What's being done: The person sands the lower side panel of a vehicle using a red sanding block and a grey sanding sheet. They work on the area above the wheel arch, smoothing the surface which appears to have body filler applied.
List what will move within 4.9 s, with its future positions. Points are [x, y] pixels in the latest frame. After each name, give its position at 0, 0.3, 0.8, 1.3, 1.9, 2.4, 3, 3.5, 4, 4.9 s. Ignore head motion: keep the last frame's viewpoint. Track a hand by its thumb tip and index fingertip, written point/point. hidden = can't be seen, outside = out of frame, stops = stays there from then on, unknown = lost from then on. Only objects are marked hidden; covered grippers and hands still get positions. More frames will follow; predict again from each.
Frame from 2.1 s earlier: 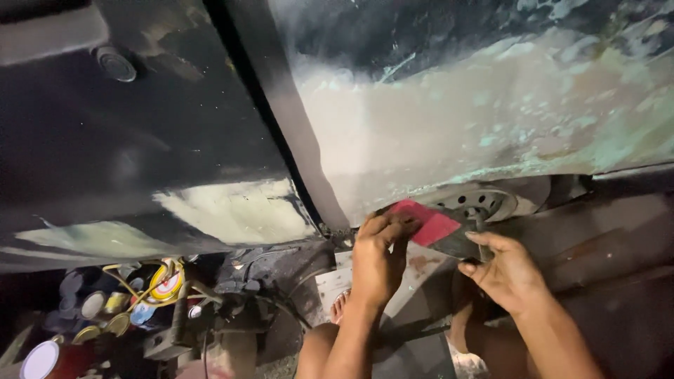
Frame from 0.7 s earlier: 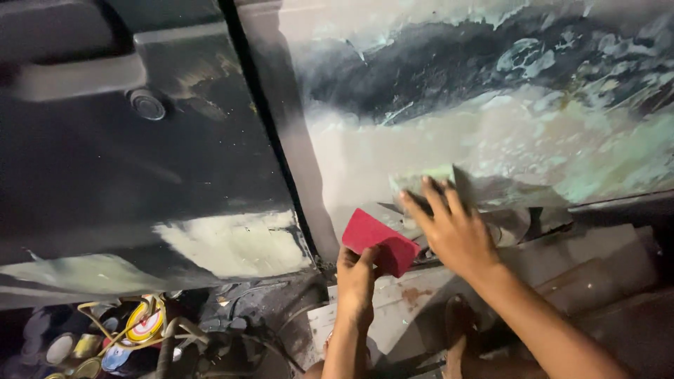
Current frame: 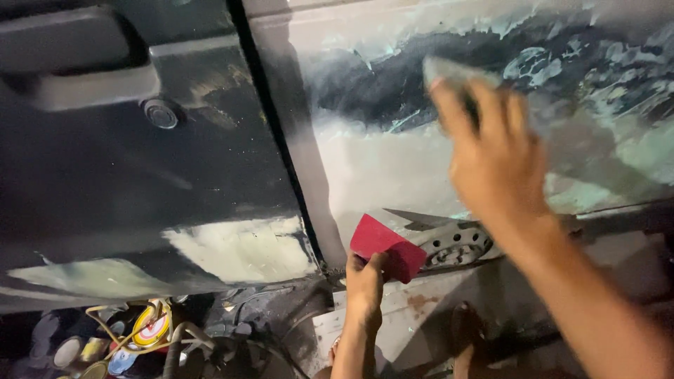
red plastic spreader card: [388, 247] [386, 251] [380, 248] [380, 236] [436, 261] [417, 270] [412, 267] [395, 259] [431, 258] [392, 260]
grey metal putty scraper: [459, 86] [425, 155] [420, 213] [437, 258] [451, 274] [479, 244] [437, 261] [432, 262] [447, 265] [422, 264]
left hand: [381, 256]/[377, 247] [380, 259]/[377, 250] [375, 256]/[374, 246] [380, 246]/[375, 243] [414, 273]/[426, 274] [408, 271]/[403, 271] [404, 259]/[401, 260] [384, 256]/[381, 251] [409, 272]/[426, 262] [386, 260]/[384, 258]
right hand: [466, 126]/[440, 86] [427, 185]/[396, 157] [437, 244]/[400, 220] [445, 259]/[442, 252] [457, 269]/[448, 264] [487, 246]/[489, 239] [441, 271]/[435, 251] [439, 275]/[434, 265] [457, 265]/[442, 261] [435, 278]/[422, 256]

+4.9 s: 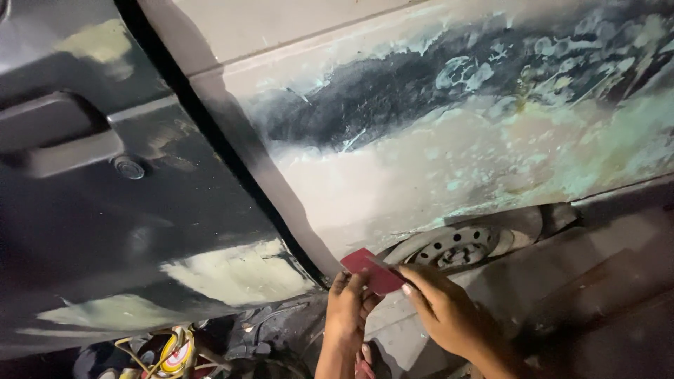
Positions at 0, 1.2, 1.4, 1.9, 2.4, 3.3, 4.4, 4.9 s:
red plastic spreader card: [373, 272] [407, 272] [412, 272] [387, 274] [383, 271] [393, 266] [387, 268] [387, 272]
grey metal putty scraper: [396, 274] [436, 266] [442, 262] [445, 235] [402, 263] [428, 268] [422, 246] [418, 249]
left hand: [366, 272]/[365, 270] [401, 287]/[406, 274] [402, 288]/[412, 279] [379, 275]/[377, 277] [374, 270]/[374, 271] [378, 285]/[392, 274] [379, 271]/[371, 278] [380, 273]/[376, 273]
right hand: [408, 286]/[396, 265] [443, 260]/[429, 273] [446, 259]/[432, 260] [461, 255]/[461, 238] [418, 280]/[410, 264] [444, 271]/[433, 272] [437, 264]/[436, 249] [432, 271]/[434, 257]

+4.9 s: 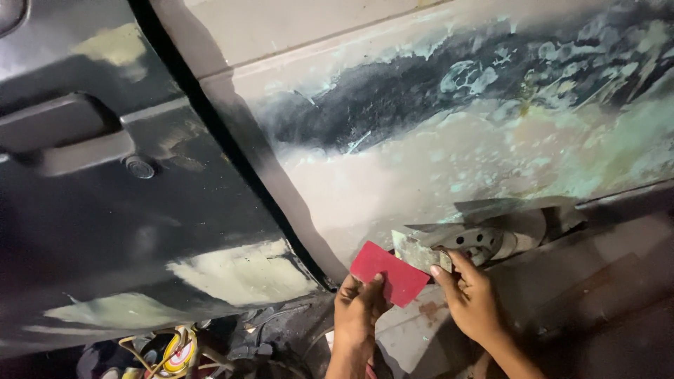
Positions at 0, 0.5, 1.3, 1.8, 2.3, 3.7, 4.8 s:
red plastic spreader card: [390, 274] [364, 260] [406, 279] [433, 296] [464, 299] [455, 301] [427, 299]
grey metal putty scraper: [420, 252] [418, 274] [447, 248] [467, 224] [375, 117] [552, 65] [389, 110]
left hand: [382, 275]/[378, 274] [359, 265]/[361, 258] [390, 300]/[405, 278] [417, 318]/[422, 306] [431, 322]/[432, 315] [438, 318]/[443, 305] [411, 321]/[413, 307]
right hand: [435, 273]/[437, 259] [430, 279]/[427, 265] [465, 261]/[459, 251] [488, 225]/[480, 225] [406, 145]/[371, 111] [561, 83]/[568, 42] [417, 144]/[393, 111]

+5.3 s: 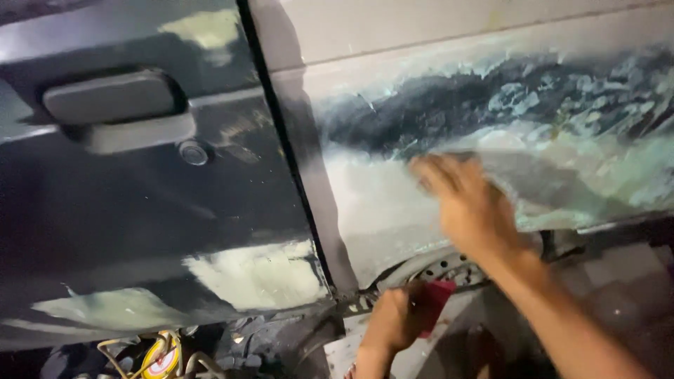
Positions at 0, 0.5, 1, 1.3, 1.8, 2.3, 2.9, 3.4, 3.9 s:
red plastic spreader card: [434, 303] [433, 308] [424, 282] [418, 257] [439, 273] [428, 292] [400, 257] [459, 281] [437, 277]
grey metal putty scraper: [430, 168] [450, 153] [447, 231] [452, 277] [468, 283] [429, 278] [460, 281] [473, 284] [477, 273]
left hand: [438, 315]/[432, 291] [421, 311]/[429, 297] [421, 285]/[421, 285] [404, 270]/[411, 259] [422, 284]/[437, 277] [415, 282]/[418, 282] [398, 267]/[395, 259] [446, 304]/[460, 273] [414, 293]/[428, 274]
right hand: [456, 186]/[422, 159] [460, 181]/[434, 152] [475, 250]/[438, 229] [460, 281]/[460, 274] [479, 279]/[477, 281] [472, 303]/[442, 278] [473, 290]/[471, 269] [479, 297]/[473, 293] [486, 273]/[494, 267]

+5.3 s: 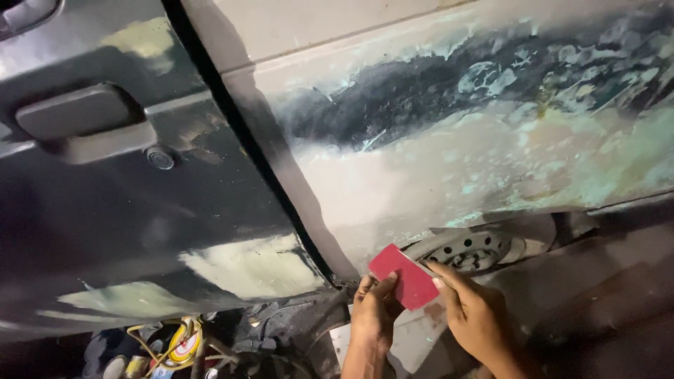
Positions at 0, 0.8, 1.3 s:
red plastic spreader card: [403, 276] [420, 266] [410, 280]
grey metal putty scraper: [423, 268] [459, 271] [468, 264]
left hand: [395, 275]/[390, 267] [410, 277]/[420, 270] [404, 275]/[404, 268]
right hand: [443, 282]/[429, 265] [470, 270]/[463, 265] [489, 263]/[484, 259]

